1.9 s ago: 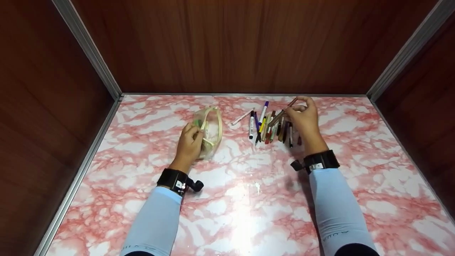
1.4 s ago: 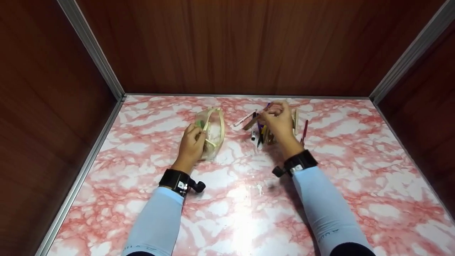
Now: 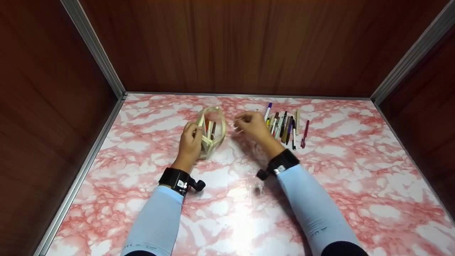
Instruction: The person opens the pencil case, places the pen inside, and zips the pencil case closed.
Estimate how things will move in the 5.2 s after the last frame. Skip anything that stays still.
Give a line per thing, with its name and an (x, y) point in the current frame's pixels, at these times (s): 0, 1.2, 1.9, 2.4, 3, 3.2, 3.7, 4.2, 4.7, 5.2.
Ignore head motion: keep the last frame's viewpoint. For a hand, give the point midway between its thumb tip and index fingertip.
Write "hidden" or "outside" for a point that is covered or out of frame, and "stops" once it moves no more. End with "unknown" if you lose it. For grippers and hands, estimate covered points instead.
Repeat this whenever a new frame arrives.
magenta pen: (305, 134) (306, 135) (307, 131) (302, 122) (275, 115) (258, 116) (223, 124) (215, 129) stops
right hand: (242, 118) (307, 124) (311, 122) (310, 110) (283, 102) (267, 103) (230, 114) (246, 119) (288, 113) (306, 118)

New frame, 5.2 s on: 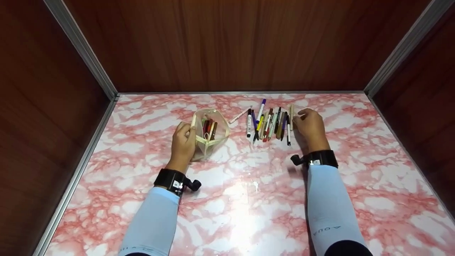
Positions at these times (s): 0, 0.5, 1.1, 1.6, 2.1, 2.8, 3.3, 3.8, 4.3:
cream pen: (291, 117) (291, 117) (297, 117) (298, 117) (285, 107) (230, 119) (211, 131) (207, 130) hidden
right hand: (300, 114) (297, 114) (299, 120) (303, 113) (291, 97) (241, 108) (220, 125) (252, 112) (286, 110)

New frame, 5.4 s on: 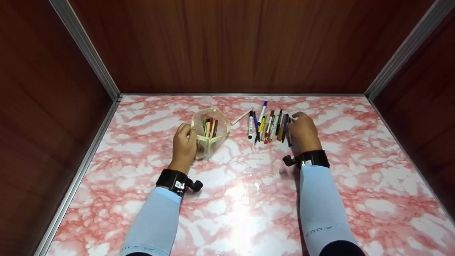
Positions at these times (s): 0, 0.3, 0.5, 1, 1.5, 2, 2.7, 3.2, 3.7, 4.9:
black and white pen: (289, 132) (291, 133) (292, 133) (291, 128) (270, 112) (236, 120) (212, 130) (212, 130) (212, 130) hidden
right hand: (294, 118) (293, 117) (292, 119) (296, 113) (280, 99) (249, 107) (227, 125) (261, 112) (289, 114) (290, 117)

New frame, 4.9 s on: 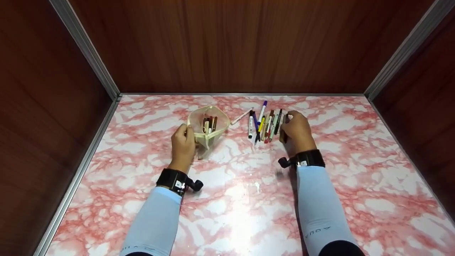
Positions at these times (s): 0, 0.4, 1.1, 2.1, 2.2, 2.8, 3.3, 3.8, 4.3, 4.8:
purple pen: (286, 126) (286, 126) (276, 111) (228, 123) (221, 126) (209, 126) hidden hidden hidden hidden
right hand: (290, 117) (288, 117) (283, 101) (237, 116) (230, 120) (253, 115) (287, 114) (287, 118) stops

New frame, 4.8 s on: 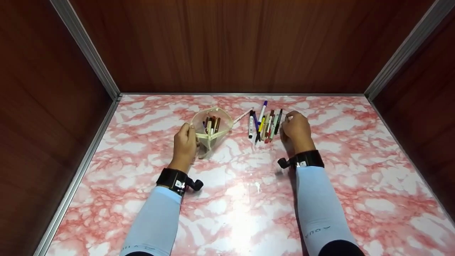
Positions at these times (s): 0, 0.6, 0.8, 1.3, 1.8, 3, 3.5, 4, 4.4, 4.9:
tan pen: (285, 124) (277, 113) (269, 111) (241, 116) (227, 124) hidden hidden hidden hidden hidden
right hand: (289, 117) (286, 100) (280, 99) (256, 106) (238, 116) (282, 113) (282, 119) (288, 122) (289, 120) (291, 111)

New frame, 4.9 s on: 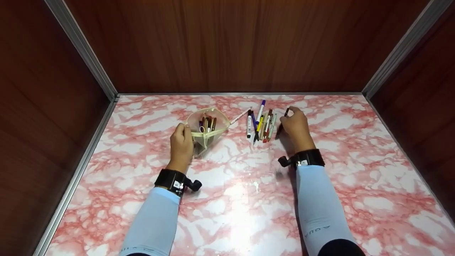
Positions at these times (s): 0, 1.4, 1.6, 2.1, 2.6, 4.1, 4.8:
black pen: (282, 123) (235, 118) (231, 121) (217, 127) hidden hidden hidden
right hand: (289, 110) (246, 109) (241, 113) (225, 124) (260, 111) (278, 119) (280, 121)

